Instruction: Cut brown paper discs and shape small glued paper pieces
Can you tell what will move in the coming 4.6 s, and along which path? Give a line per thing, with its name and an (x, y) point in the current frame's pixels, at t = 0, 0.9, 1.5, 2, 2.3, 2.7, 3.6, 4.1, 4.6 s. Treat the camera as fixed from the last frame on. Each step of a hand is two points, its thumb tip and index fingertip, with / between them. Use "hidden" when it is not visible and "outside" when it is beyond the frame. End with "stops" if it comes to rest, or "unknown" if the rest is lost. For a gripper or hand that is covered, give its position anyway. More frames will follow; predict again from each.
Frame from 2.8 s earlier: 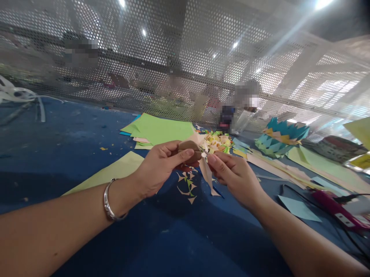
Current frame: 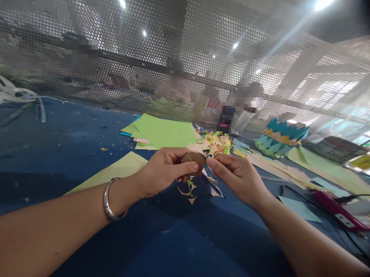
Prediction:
large brown cardboard disc: (194, 162) (193, 167) (191, 168) (191, 170) (189, 179) (181, 195) stops
peach paper sheet: (207, 173) (207, 177) (205, 178) (205, 179) (204, 180) (203, 180) (200, 175) (167, 164) (176, 165)
small thread snips: (208, 158) (207, 162) (205, 163) (205, 163) (211, 155) (214, 153) (208, 161) (210, 160) (213, 155)
left hand: (204, 165)/(198, 171) (202, 172)/(201, 176) (199, 176)/(198, 180) (198, 178)/(192, 183) (199, 186)/(191, 187) (192, 169)/(192, 172) (188, 148)/(181, 153) (173, 125)/(166, 143) (175, 124)/(179, 140)
right hand: (207, 160)/(222, 178) (205, 164)/(220, 181) (204, 167)/(217, 181) (204, 167)/(207, 181) (209, 157)/(221, 175) (213, 152)/(225, 171) (201, 162)/(215, 172) (199, 162)/(210, 170) (204, 164)/(213, 167)

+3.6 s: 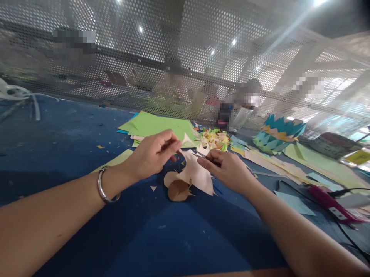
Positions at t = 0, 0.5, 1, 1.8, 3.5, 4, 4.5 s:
peach paper sheet: (196, 171) (164, 160) (172, 162) (194, 134) (197, 156) (185, 174) (185, 174)
small thread snips: (205, 158) (206, 157) (209, 151) (216, 145) (219, 146) (224, 142) (222, 137)
green paper sheet with scalloped cuts: (165, 128) (165, 128) (165, 128) (165, 128) hidden (162, 126) (184, 127)
left hand: (184, 144)/(178, 150) (169, 121)/(162, 139) (171, 121)/(175, 137) (181, 132)/(168, 133) unknown
right hand: (197, 158)/(212, 169) (196, 159)/(207, 166) (200, 161)/(209, 163) (207, 153)/(214, 155) (209, 150)/(216, 151) (213, 143)/(218, 148) (217, 137)/(214, 147)

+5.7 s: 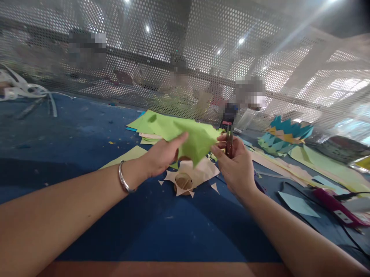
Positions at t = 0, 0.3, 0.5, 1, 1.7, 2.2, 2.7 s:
small thread snips: (230, 143) (190, 160) (171, 164) (195, 143) stops
green paper sheet with scalloped cuts: (186, 136) (166, 125) (154, 118) (159, 121) (167, 125) stops
small brown cardboard disc: (163, 164) (163, 164) (160, 165) (182, 142) stops
right hand: (211, 147)/(218, 140) (180, 166)/(182, 160) (166, 172)/(168, 165) (183, 149)/(190, 145) (188, 147)/(193, 144) (187, 148)/(193, 143) (186, 150)/(190, 143)

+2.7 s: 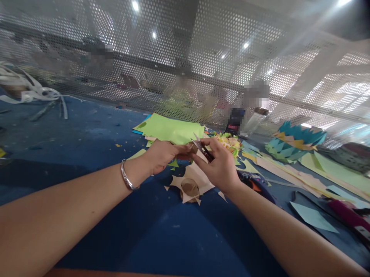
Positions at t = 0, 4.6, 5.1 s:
small thread snips: (203, 149) (202, 139) (200, 141)
small brown cardboard disc: (190, 148) (192, 139) hidden
left hand: (199, 148)/(193, 148) (192, 140)/(179, 155) unknown
right hand: (194, 155)/(198, 147) (203, 137)/(205, 156) (201, 140)/(205, 159)

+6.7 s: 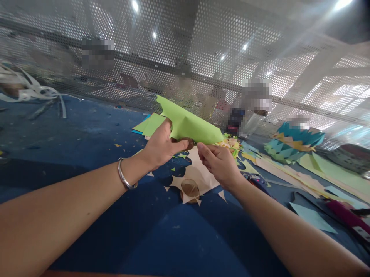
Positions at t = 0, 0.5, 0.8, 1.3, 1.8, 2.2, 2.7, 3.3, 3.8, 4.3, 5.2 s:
small thread snips: (197, 144) (207, 144) (212, 141) (199, 140) stops
green paper sheet with scalloped cuts: (188, 125) (186, 125) (188, 123) (183, 122) (185, 123) (186, 124) (188, 123) (189, 122) (190, 124) (192, 123) (196, 122)
left hand: (193, 141)/(187, 125) (196, 145)/(187, 129) (200, 143)/(195, 134) (194, 135)/(190, 134) (197, 139)/(196, 137) (198, 138)/(197, 137) (197, 139)/(192, 138) (193, 137)/(183, 119) (201, 145)/(189, 129) (198, 144)/(188, 126) (198, 145)/(188, 129)
right hand: (198, 143)/(204, 161) (195, 146)/(200, 153) (197, 145)/(201, 151) (202, 139)/(197, 155) (200, 140)/(202, 157) (200, 139)/(203, 158) (200, 141)/(203, 159) (195, 143)/(201, 159) (198, 140)/(203, 160) stops

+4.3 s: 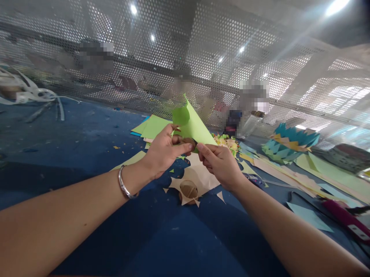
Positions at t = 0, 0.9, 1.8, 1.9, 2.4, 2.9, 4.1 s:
green paper sheet with scalloped cuts: (191, 125) (194, 125) (197, 127) (197, 127) (201, 129) (204, 131) (210, 137)
left hand: (197, 146)/(187, 128) (197, 147)/(187, 131) (197, 145)/(191, 144) (197, 147)/(190, 144) (197, 145)/(194, 146) (199, 146)/(196, 149) (196, 150)/(194, 152)

